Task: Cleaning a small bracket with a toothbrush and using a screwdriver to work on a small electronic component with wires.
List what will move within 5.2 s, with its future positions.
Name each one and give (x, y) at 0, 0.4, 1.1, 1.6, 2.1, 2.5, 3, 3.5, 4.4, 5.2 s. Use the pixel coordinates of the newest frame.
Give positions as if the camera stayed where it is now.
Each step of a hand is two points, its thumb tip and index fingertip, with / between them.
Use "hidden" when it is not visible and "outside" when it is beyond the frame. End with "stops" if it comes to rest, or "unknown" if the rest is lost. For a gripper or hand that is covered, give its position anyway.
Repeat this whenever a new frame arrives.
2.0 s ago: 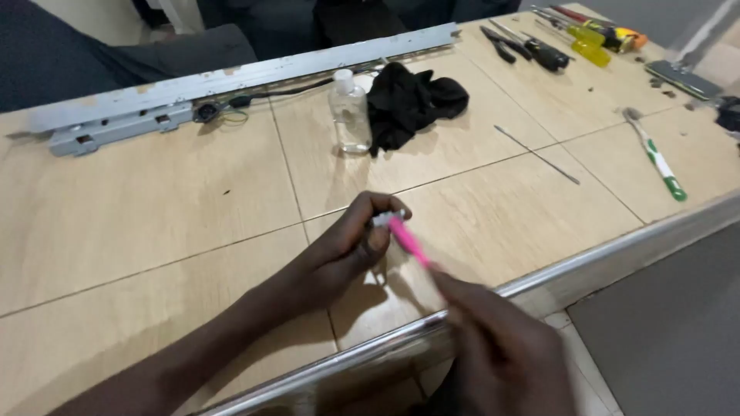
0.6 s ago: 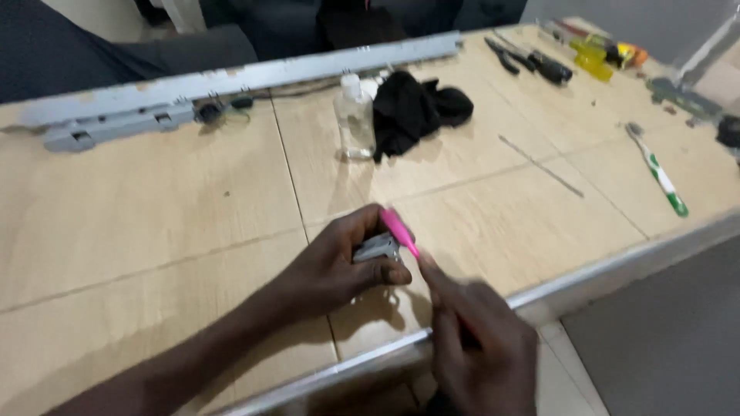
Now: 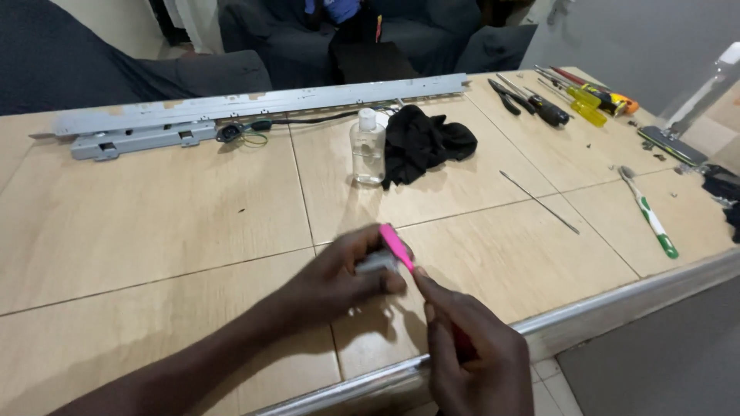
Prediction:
pink toothbrush: (409, 266) (410, 289) (438, 319) (405, 286) (407, 274) (419, 292) (424, 324) (413, 289) (455, 306) (405, 290)
small metal bracket: (377, 262) (372, 253) (369, 240) (376, 267) (384, 272) (377, 259) (379, 246) (370, 265) (373, 274) (379, 293)
left hand: (404, 283)/(406, 271) (396, 275)/(398, 261) (384, 256)/(386, 243) (391, 287)/(400, 272) (407, 294)/(413, 268) (404, 275)/(398, 265) (386, 272)/(392, 239) (402, 304)/(404, 265) (400, 299)/(395, 266) (400, 335)/(402, 304)
right hand: (436, 314)/(415, 271) (431, 321)/(413, 285) (462, 351)/(443, 315) (425, 316)/(404, 282) (426, 305)/(405, 271) (436, 328)/(421, 290) (443, 356)/(424, 324) (436, 327)/(416, 288) (474, 336)/(463, 300) (445, 311)/(415, 297)

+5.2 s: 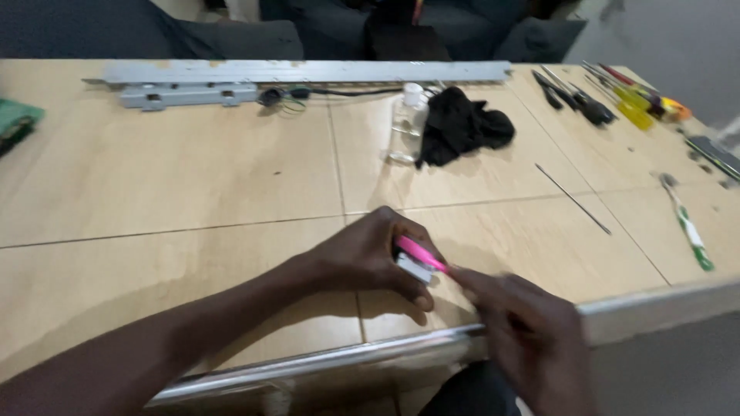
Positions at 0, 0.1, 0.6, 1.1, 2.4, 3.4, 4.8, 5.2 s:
pink toothbrush: (441, 267) (430, 262) (436, 275) (462, 300) (490, 227) (434, 273) (489, 239) (483, 235)
small metal bracket: (414, 267) (413, 265) (414, 270) (412, 263) (415, 245) (418, 232) (437, 258) (442, 274)
left hand: (431, 309)/(435, 281) (430, 304)/(439, 272) (429, 308)/(436, 274) (433, 308)/(440, 272) (428, 278)/(452, 232) (414, 257)/(420, 239) (452, 286)/(447, 275) (453, 299)/(461, 279)
right hand: (479, 292)/(450, 275) (464, 296)/(438, 265) (455, 294)/(438, 274) (482, 323)/(466, 299) (432, 250)/(430, 254) (457, 317)/(435, 270) (502, 283)/(499, 239) (497, 274)/(491, 233)

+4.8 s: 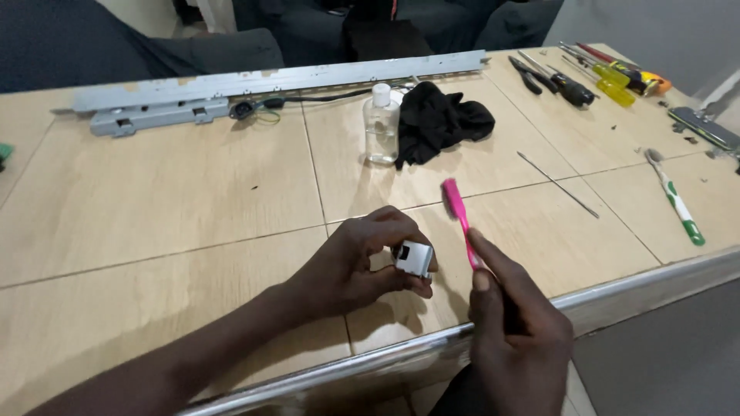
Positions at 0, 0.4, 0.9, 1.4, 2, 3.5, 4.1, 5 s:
pink toothbrush: (467, 235) (461, 230) (467, 256) (418, 254) (418, 246) (413, 251) (409, 249) (406, 260)
small metal bracket: (415, 259) (421, 275) (385, 223) stops
left hand: (432, 287)/(428, 275) (434, 299)/(440, 278) (392, 240)/(388, 215) (391, 246)/(393, 225) (391, 247)/(387, 232) (400, 257)/(381, 217) (398, 261)/(382, 219) (402, 256)/(374, 225)
right hand: (483, 278)/(476, 233) (478, 269)/(469, 228) (485, 286)/(471, 257) (427, 280)/(422, 254) (432, 275)/(420, 243) (421, 302)/(413, 258) (418, 280)/(406, 247) (418, 322)/(407, 265)

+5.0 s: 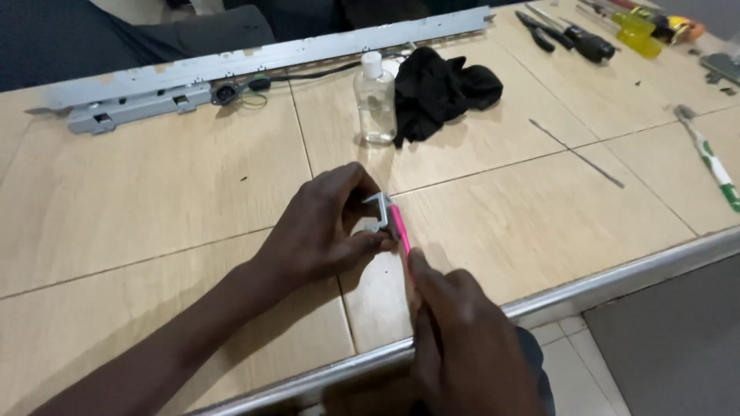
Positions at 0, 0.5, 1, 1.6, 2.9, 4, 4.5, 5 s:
pink toothbrush: (406, 246) (405, 190) (447, 179) (427, 199) (444, 253) (498, 286) (441, 277) (426, 282)
small metal bracket: (379, 213) (392, 214) (409, 207) (399, 226) (401, 240) (399, 228) (402, 237) (395, 231)
left hand: (401, 243)/(368, 211) (405, 245)/(380, 208) (418, 238)/(406, 186) (407, 259)/(417, 197) (401, 257)/(419, 221) (389, 250)/(416, 218) (395, 230)/(419, 228) (379, 249)/(394, 219)
right hand: (422, 314)/(408, 251) (418, 216)/(406, 181) (416, 206)/(412, 218) (413, 245)/(405, 222) (482, 292)/(448, 255) (532, 317)/(511, 277) (478, 307)/(446, 271) (458, 326)/(430, 284)

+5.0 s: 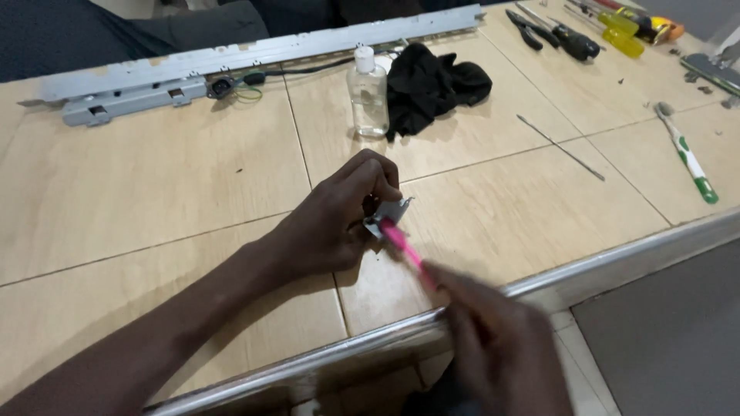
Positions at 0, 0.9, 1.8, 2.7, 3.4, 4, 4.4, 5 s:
pink toothbrush: (419, 265) (488, 231) (510, 253) stops
small metal bracket: (388, 216) (385, 193) (376, 189) (391, 187) (394, 183) (396, 188) (387, 188) (382, 192)
black cloth: (434, 87) (434, 87) (432, 91) (453, 130) (456, 116) (459, 129) (449, 138) (441, 133)
left hand: (374, 234)/(388, 204) (393, 225)/(372, 181) (386, 213)/(381, 170) (399, 211)/(387, 171) (403, 210)/(382, 166) (400, 217)/(389, 179) (396, 215)/(382, 161) (392, 218)/(378, 163)
right hand: (449, 305)/(422, 266) (512, 258)/(497, 234) (473, 76)/(476, 56) (408, 215)/(403, 204) (429, 159)/(426, 144) (415, 189)/(402, 196) (395, 192)/(394, 174) (394, 180)/(384, 173)

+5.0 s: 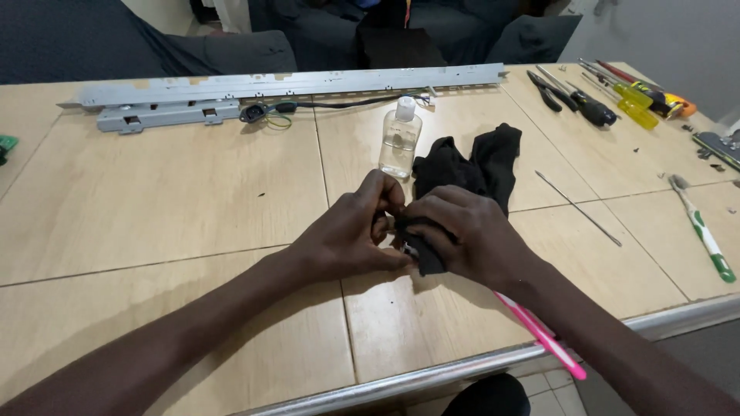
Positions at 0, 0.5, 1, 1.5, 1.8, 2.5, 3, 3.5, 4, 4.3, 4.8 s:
small metal bracket: (400, 235) (413, 229) (421, 228) (414, 200) (415, 211) (407, 202) (411, 217) (409, 222) (404, 203) (404, 203) (550, 92)
black cloth: (465, 185) (462, 181) (464, 178) (465, 192) (477, 187) (483, 195) (468, 185) (472, 186) (529, 166) stops
clear plastic bottle with white cap: (400, 140) (400, 140) (400, 140) (400, 140) (400, 140) (400, 140) (400, 140) (400, 140) (400, 140) (400, 140) (446, 116)
left hand: (407, 261)/(399, 206) (408, 234)/(413, 199) (410, 231)/(422, 196) (413, 214)/(410, 191) (429, 220)/(436, 220) (407, 207)/(409, 196) (413, 228)/(421, 204) (415, 232)/(411, 211) (404, 217)/(406, 187) (311, 151)/(303, 117) (451, 136)/(439, 127)
right hand: (414, 225)/(405, 217) (442, 189)/(436, 173) (442, 189)/(433, 204) (451, 193)/(459, 170) (441, 214)/(439, 208) (461, 200)/(472, 188) (430, 222)/(435, 209) (500, 155)/(512, 141) (411, 220)/(409, 195) (406, 208)/(403, 181) (562, 81)/(564, 88)

